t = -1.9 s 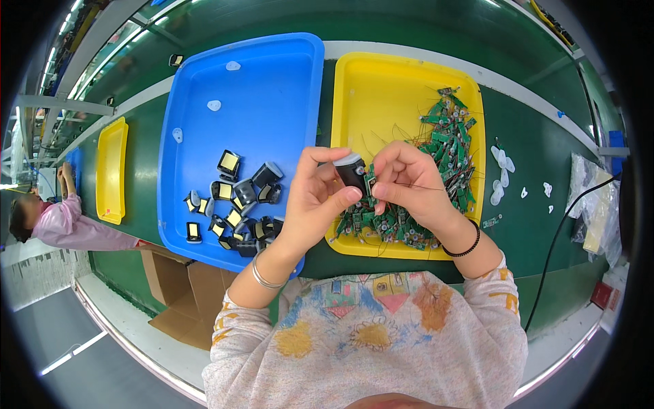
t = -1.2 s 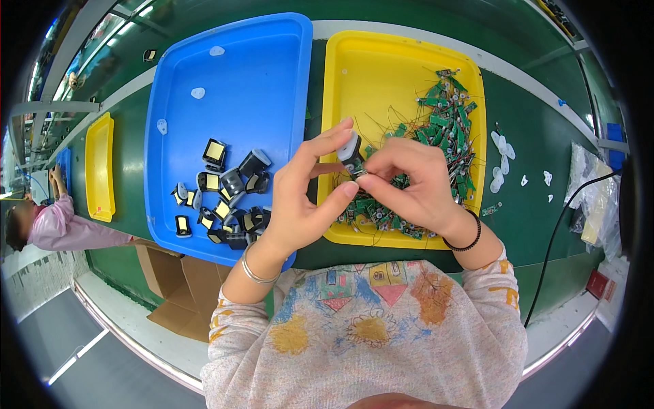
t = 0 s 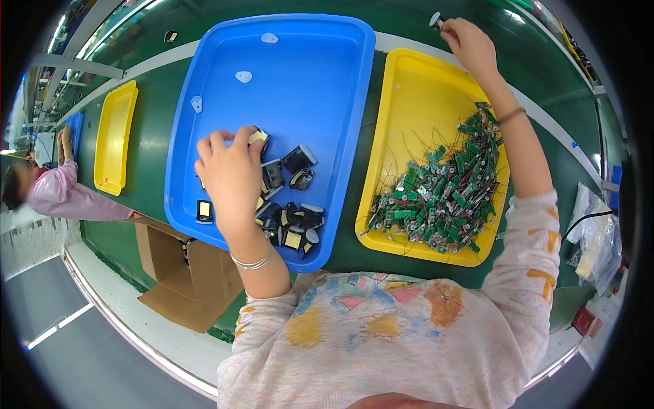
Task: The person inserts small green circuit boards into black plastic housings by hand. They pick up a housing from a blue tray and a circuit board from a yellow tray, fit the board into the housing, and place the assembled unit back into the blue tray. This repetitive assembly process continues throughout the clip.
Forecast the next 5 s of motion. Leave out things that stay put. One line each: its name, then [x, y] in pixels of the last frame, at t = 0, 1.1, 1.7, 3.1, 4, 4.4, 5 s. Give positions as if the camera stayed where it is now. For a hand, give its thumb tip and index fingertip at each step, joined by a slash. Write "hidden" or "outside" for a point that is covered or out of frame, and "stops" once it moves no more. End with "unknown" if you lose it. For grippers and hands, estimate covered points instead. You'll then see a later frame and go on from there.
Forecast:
black plastic housing with grey cap: [437, 21] hidden hidden hidden [270, 11] stops
black plastic housing with grey cap: [257, 140] [371, 136] [429, 174] [424, 185] [421, 172] [408, 167] [418, 175]
small green circuit board: hidden [406, 178] [427, 195] [415, 205] [415, 189] [407, 188] [417, 178]
left hand: [257, 142]/[251, 130] [349, 149]/[344, 139] [406, 204]/[407, 172] [395, 204]/[393, 189] [400, 194]/[395, 177] [384, 173]/[376, 136] [408, 194]/[392, 154]
right hand: [446, 34]/[446, 30] [405, 188]/[401, 183] [417, 195]/[423, 186] [408, 211]/[414, 194] [414, 196]/[419, 186] [412, 201]/[412, 187] [428, 183]/[426, 182]

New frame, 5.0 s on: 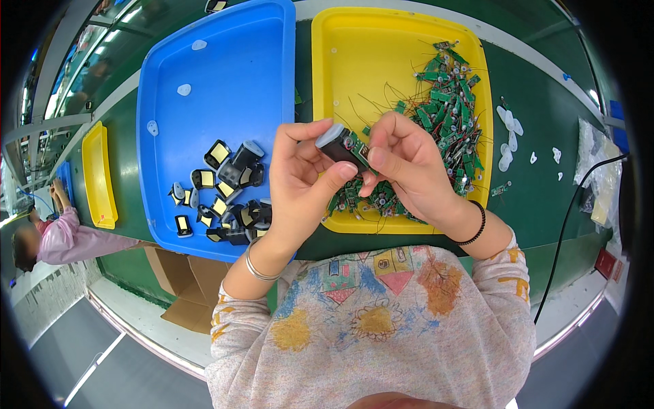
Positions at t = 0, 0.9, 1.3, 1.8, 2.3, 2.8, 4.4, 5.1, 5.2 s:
black plastic housing with grey cap: [341, 147] [344, 146] [344, 82] outside hidden hidden hidden hidden hidden
small green circuit board: [358, 148] [353, 161] hidden hidden hidden hidden hidden hidden hidden
black plastic housing with grey cap: hidden hidden hidden [246, 169] [291, 136] [327, 122] [345, 132] [350, 140] [350, 140]
small green circuit board: hidden hidden hidden hidden hidden [364, 127] [359, 158] [358, 163] [358, 163]
left hand: [353, 168]/[325, 127] [346, 162]/[337, 124] [277, 131]/[276, 113] [253, 180]/[237, 173] [300, 149]/[283, 146] [323, 146]/[321, 128] [345, 162]/[339, 141] [349, 167]/[342, 147] [349, 167]/[342, 147]
right hand: [371, 152]/[373, 150] [360, 169]/[365, 163] [364, 104]/[362, 94] outside [372, 173]/[365, 157] [375, 126]/[360, 125] [365, 157]/[368, 149] [362, 169]/[363, 163] [361, 170]/[363, 163]

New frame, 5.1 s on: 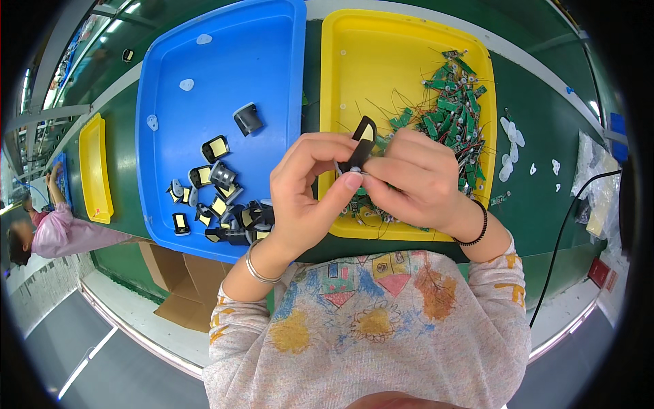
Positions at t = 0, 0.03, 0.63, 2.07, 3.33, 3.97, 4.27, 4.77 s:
black plastic housing with grey cap: [360, 146] [360, 146] [344, 143] [334, 152] [345, 148] [346, 153] [346, 21] hidden
small green circuit board: [366, 170] [366, 170] [365, 175] [362, 159] [352, 164] [357, 167] hidden hidden
black plastic housing with grey cap: [247, 120] [247, 120] [247, 120] [247, 120] [247, 120] [247, 120] [247, 120] [269, 125]
left hand: [357, 173]/[350, 153] [357, 173]/[350, 153] [327, 162]/[331, 149] [342, 164]/[320, 118] [350, 172]/[345, 130] [353, 178]/[338, 135] [257, 117]/[226, 94] [281, 128]/[262, 127]
right hand: [369, 176]/[371, 170] [369, 177]/[371, 171] [355, 186]/[371, 164] [366, 168]/[368, 158] [363, 176]/[372, 170] [361, 176]/[364, 165] [362, 31]/[364, 22] outside

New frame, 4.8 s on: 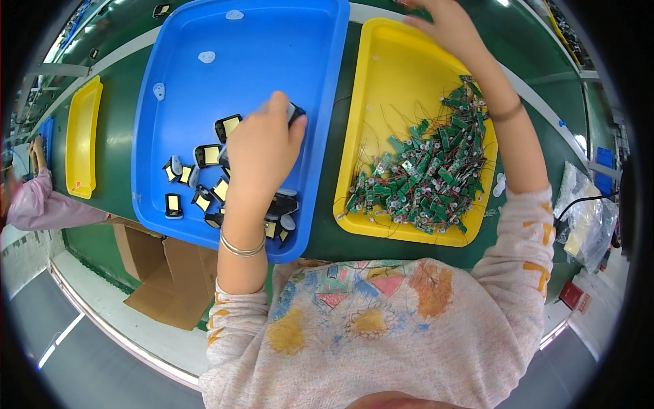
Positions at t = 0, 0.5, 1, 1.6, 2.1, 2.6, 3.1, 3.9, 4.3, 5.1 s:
black plastic housing with grey cap: [292, 112] [317, 122] [347, 134] [377, 139] [394, 150] [382, 141] [384, 138] [383, 146] [383, 148] [367, 140]
small green circuit board: hidden hidden hidden [461, 110] [427, 159] [407, 164] [411, 171] [403, 179] [409, 183] [397, 161]
left hand: [302, 118]/[283, 114] [327, 121]/[311, 122] [350, 139]/[342, 124] [375, 163]/[370, 139] [398, 187]/[385, 155] [389, 178]/[375, 149] [381, 169]/[374, 146] [378, 177]/[368, 158] [379, 176]/[371, 159] [369, 176]/[353, 164]
right hand: [407, 15]/[408, 6] [429, 167]/[425, 157] [421, 146]/[421, 135] [449, 117]/[453, 119] [421, 173]/[439, 153] [405, 177]/[422, 167] [399, 179]/[420, 163] [399, 189]/[418, 175] [397, 190]/[415, 172] [417, 164]/[407, 146]

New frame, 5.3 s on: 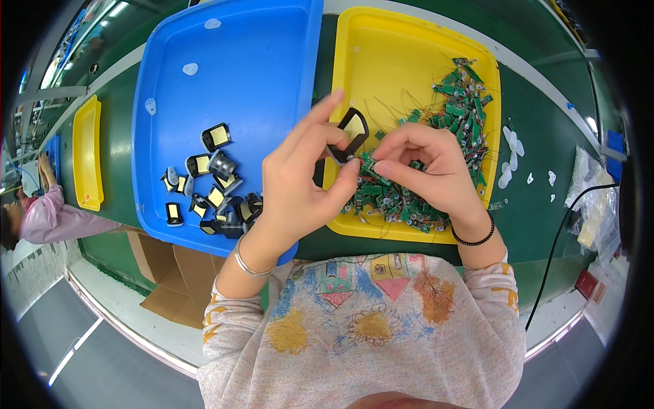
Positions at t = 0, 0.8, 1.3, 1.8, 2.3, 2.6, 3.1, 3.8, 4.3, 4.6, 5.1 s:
black plastic housing with grey cap: [348, 135] [352, 149] [360, 155] [362, 152] [367, 153] [362, 153] [363, 29] hidden hidden hidden hidden
black plastic housing with grey cap: [217, 136] [217, 136] [217, 136] [217, 136] [217, 136] [217, 136] [230, 123] [258, 100] [338, 126] [367, 139] [371, 141]
small green circuit board: hidden hidden hidden hidden hidden hidden hidden hidden [372, 147] [374, 156] [392, 165]
left hand: [351, 162]/[342, 143] [362, 169]/[348, 119] [371, 173]/[352, 122] [373, 172]/[356, 123] [372, 177]/[365, 128] [360, 174]/[362, 130] [260, 119]/[243, 107] [260, 128]/[250, 111] [337, 152]/[329, 132] [364, 170]/[361, 140] [365, 176]/[363, 146]
right hand: [382, 169]/[377, 153] [387, 164]/[383, 154] [391, 165]/[388, 152] [390, 170]/[390, 153] [383, 172]/[384, 166] [378, 180]/[384, 173] [386, 51]/[385, 40] [405, 102]/[408, 95] [377, 155]/[382, 145] [379, 155]/[376, 141] [370, 168]/[396, 156]

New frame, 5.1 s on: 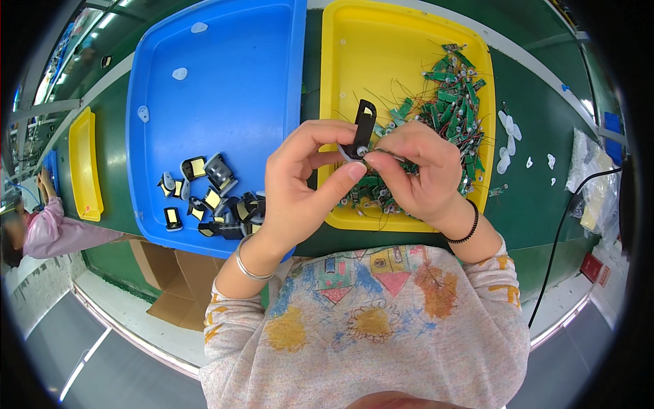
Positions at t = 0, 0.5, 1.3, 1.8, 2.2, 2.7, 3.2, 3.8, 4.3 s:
black plastic housing with grey cap: [361, 131] [357, 140] [349, 144] [340, 153] [334, 144] [329, 140] [356, 141] stops
small green circuit board: [384, 154] [375, 168] [379, 151] [377, 150] [370, 143] [362, 145] [369, 144] [369, 152] [368, 150]
left hand: [357, 167]/[354, 137] [342, 157]/[346, 150] [363, 170]/[349, 157] [364, 167]/[348, 146] [357, 162]/[347, 131] [340, 150]/[325, 111] [361, 162]/[345, 115] [363, 168]/[344, 120] [366, 167]/[341, 119]
right hand: [363, 159]/[387, 145] [357, 180]/[365, 148] [376, 153]/[385, 140] [379, 154]/[384, 141] [380, 144]/[382, 135] [375, 152]/[373, 144] [379, 152]/[378, 141] [379, 163]/[384, 149] [379, 160]/[381, 147]

